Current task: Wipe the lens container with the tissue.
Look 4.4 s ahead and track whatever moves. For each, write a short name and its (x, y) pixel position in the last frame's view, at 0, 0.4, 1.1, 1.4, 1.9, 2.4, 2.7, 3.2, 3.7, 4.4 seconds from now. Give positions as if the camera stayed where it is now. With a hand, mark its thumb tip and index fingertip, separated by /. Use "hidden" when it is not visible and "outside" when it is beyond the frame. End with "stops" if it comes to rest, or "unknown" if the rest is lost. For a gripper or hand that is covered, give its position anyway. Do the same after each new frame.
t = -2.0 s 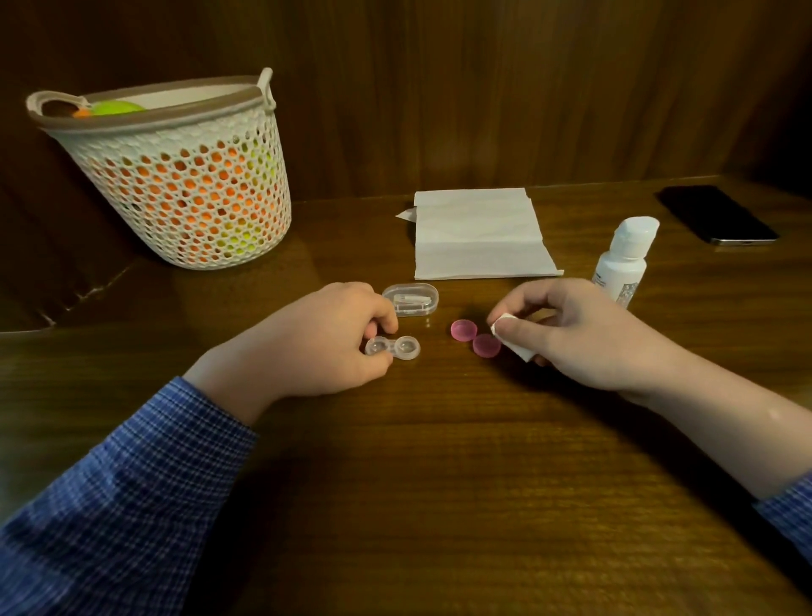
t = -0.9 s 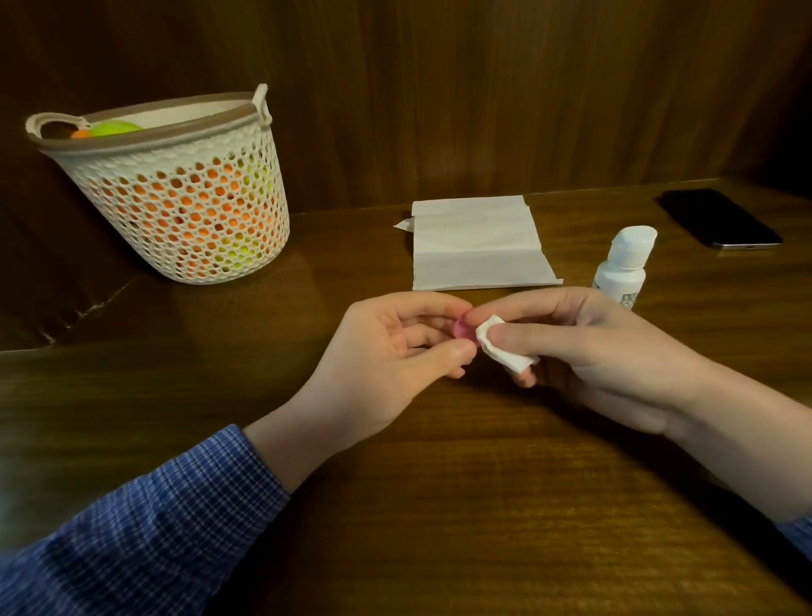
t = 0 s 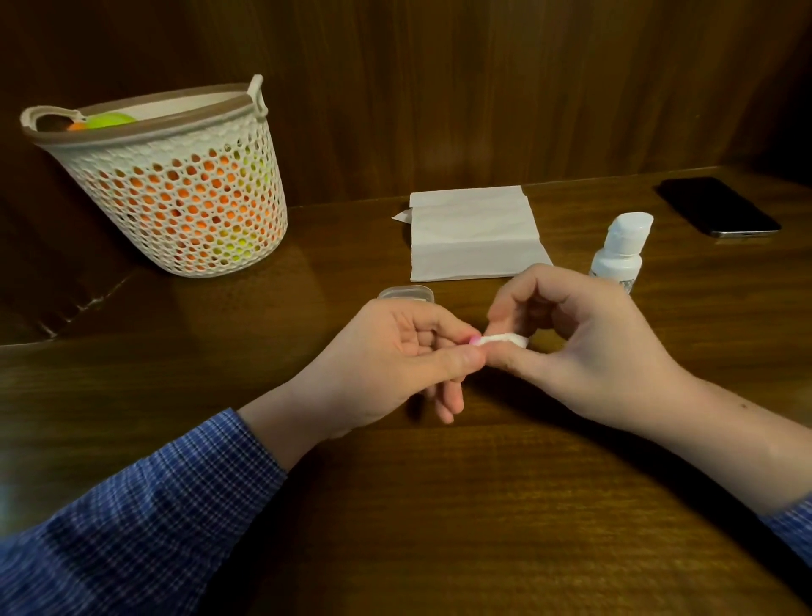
small folded white tissue: (502, 340) (491, 325) (494, 341) (503, 355) (510, 372) (517, 361) (498, 357) (510, 368) (515, 350) (514, 367)
pink lens case cap: (476, 340) (474, 331) (479, 338) (471, 372) (486, 346) (486, 342) (475, 360) (483, 339) (489, 363) (485, 340)
left hand: (477, 353)/(488, 351) (477, 348)/(488, 334) (463, 312)/(486, 304) (479, 353)/(489, 386) (481, 365)/(492, 338) (488, 362)/(497, 314) (480, 334)/(482, 376) (480, 353)/(494, 330) (487, 367)/(505, 358) (486, 360)/(498, 329)
right hand: (475, 349)/(486, 324) (477, 334)/(489, 305) (482, 342)/(476, 314) (471, 371)/(464, 313) (480, 357)/(472, 357) (487, 345)/(464, 348) (482, 360)/(466, 354) (479, 350)/(473, 355) (487, 374)/(484, 312) (484, 346)/(463, 349)

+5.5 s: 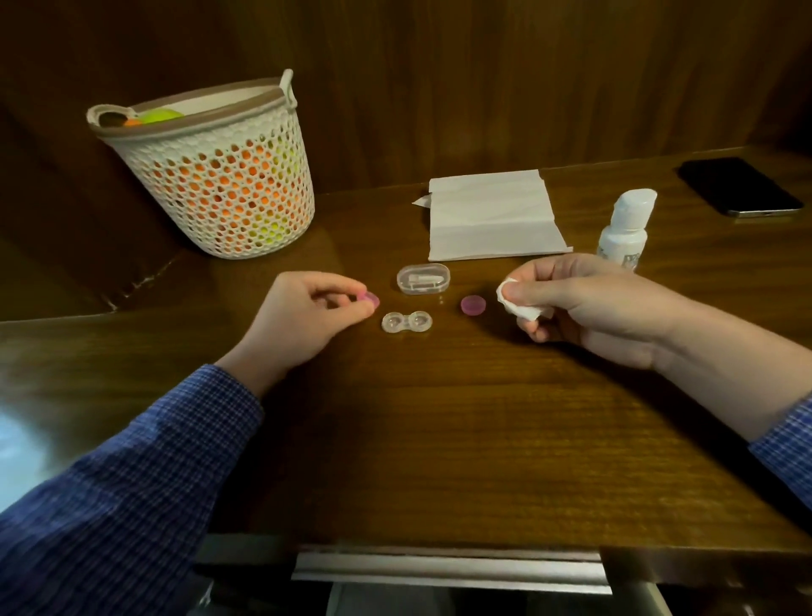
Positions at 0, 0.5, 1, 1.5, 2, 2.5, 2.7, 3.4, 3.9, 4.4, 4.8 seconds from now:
small folded white tissue: (519, 305) (526, 289) (502, 297) (503, 276) (528, 263) (475, 254) (473, 258) (474, 266) (477, 276) (473, 301) (478, 301)
pink lens case cap: (472, 305) (472, 305) (468, 304) (449, 278) (452, 280) (445, 276) (447, 279) (446, 282) (448, 288) (446, 313) (454, 284)
left hand: (369, 306)/(370, 291) (367, 288)/(369, 266) (419, 278)/(434, 263) (448, 263)/(482, 294) (452, 282)/(474, 283) (445, 267)/(465, 281) (443, 266)/(471, 276) (445, 267)/(474, 280) (444, 279)/(473, 297) (451, 299)/(461, 330) (462, 309)/(468, 255)
right hand: (495, 293)/(493, 302) (511, 280)/(501, 281) (453, 308)/(462, 304) (441, 287)/(437, 269) (500, 243)/(470, 245) (468, 246)/(458, 243) (461, 263)/(454, 252) (461, 270)/(448, 256) (449, 281)/(449, 276) (444, 311)/(435, 296) (457, 283)/(427, 295)

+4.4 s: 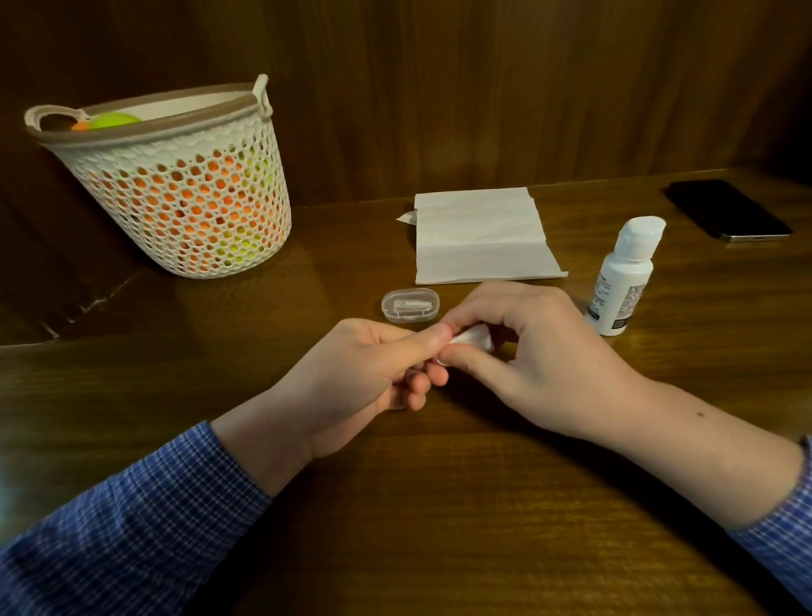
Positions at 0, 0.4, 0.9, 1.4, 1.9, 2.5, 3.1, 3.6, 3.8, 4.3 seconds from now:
small folded white tissue: (469, 338) (476, 341) (466, 338) (474, 352) (476, 356) (477, 346) (459, 312) (475, 322) (480, 350) (501, 332)
pink lens case cap: (439, 353) (449, 323) (451, 318) (441, 382) (452, 331) (444, 377) (437, 308) (449, 330) (455, 336) (442, 314)
left hand: (444, 337)/(454, 368) (458, 350)/(463, 288) (459, 336)/(477, 296) (453, 366)/(464, 403) (453, 345)/(460, 295) (451, 357)/(471, 390) (441, 330)/(455, 303) (453, 356)/(465, 323) (461, 360)/(466, 311) (448, 343)/(445, 295)
right hand: (436, 351)/(426, 331) (453, 322)/(418, 331) (457, 327)/(440, 319) (444, 375)/(452, 341) (446, 327)/(419, 334) (443, 367)/(457, 337) (461, 318)/(457, 303) (447, 332)/(458, 328) (448, 351)/(459, 344) (487, 323)/(471, 327)

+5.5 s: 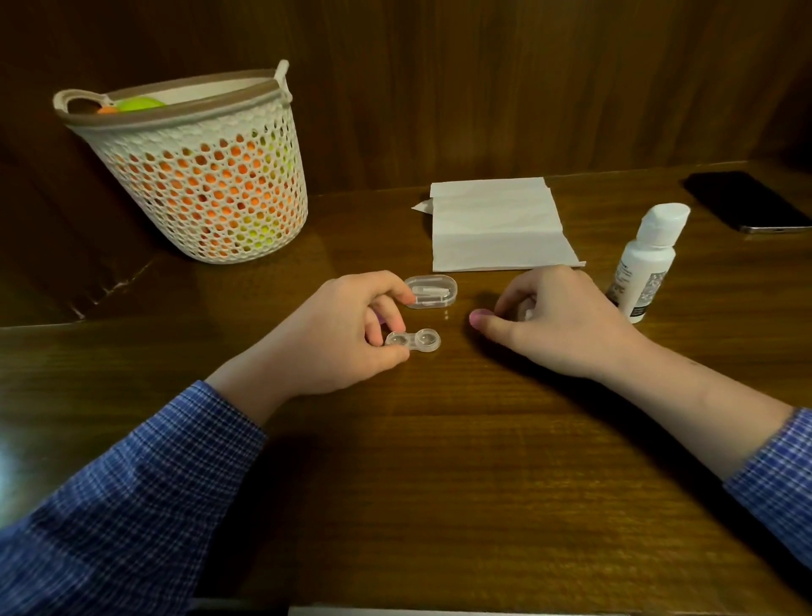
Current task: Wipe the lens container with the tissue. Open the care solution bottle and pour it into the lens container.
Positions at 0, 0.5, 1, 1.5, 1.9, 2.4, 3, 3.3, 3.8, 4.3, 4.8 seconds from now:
small folded white tissue: (527, 310) (529, 303) (446, 339) (452, 206) (480, 242) stops
clear double-well lens case: (414, 340) (436, 348) (443, 348) (453, 348) stops
white care solution bottle: (647, 262) (647, 262) (647, 262) (647, 262) (637, 265) (543, 311) (507, 291) (502, 307) (499, 301) (512, 271) (532, 264)
left hand: (410, 350)/(419, 298) (432, 359)/(438, 298) (426, 341)/(432, 324) (436, 201)/(434, 199) (479, 189)/(486, 190) (532, 233)/(556, 204) (509, 247)/(519, 227) (487, 250)/(517, 259) (446, 241)/(476, 256) (450, 235)/(485, 218) (478, 260)/(513, 244)
right hand: (466, 309)/(489, 315) (472, 309)/(483, 288) (424, 347)/(426, 296) (611, 317)/(620, 299) (603, 301)/(656, 256) (498, 337)/(487, 308) (463, 326)/(466, 292) (456, 336)/(469, 305) (461, 330)/(470, 295) (506, 249)/(459, 277) (549, 236)/(482, 255)

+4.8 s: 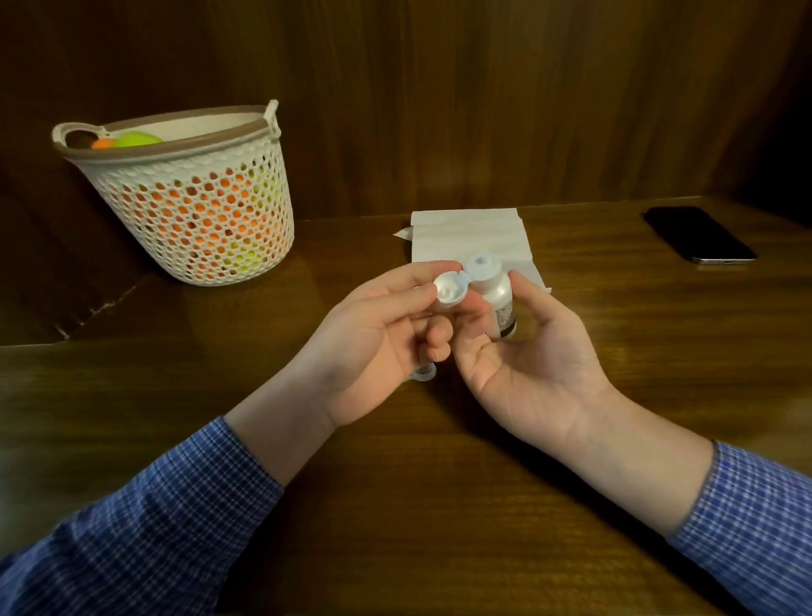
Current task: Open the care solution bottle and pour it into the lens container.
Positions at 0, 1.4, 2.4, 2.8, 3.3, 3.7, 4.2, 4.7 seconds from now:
clear double-well lens case: (422, 372) (415, 373) (415, 398) stops
white care solution bottle: (492, 295) (480, 325) (470, 327) stops
left hand: (443, 291)/(475, 277) (412, 383)/(423, 367) (418, 407)/(430, 382) stops
right hand: (508, 270)/(450, 286) (467, 292)/(461, 320) (445, 307)/(443, 314) stops

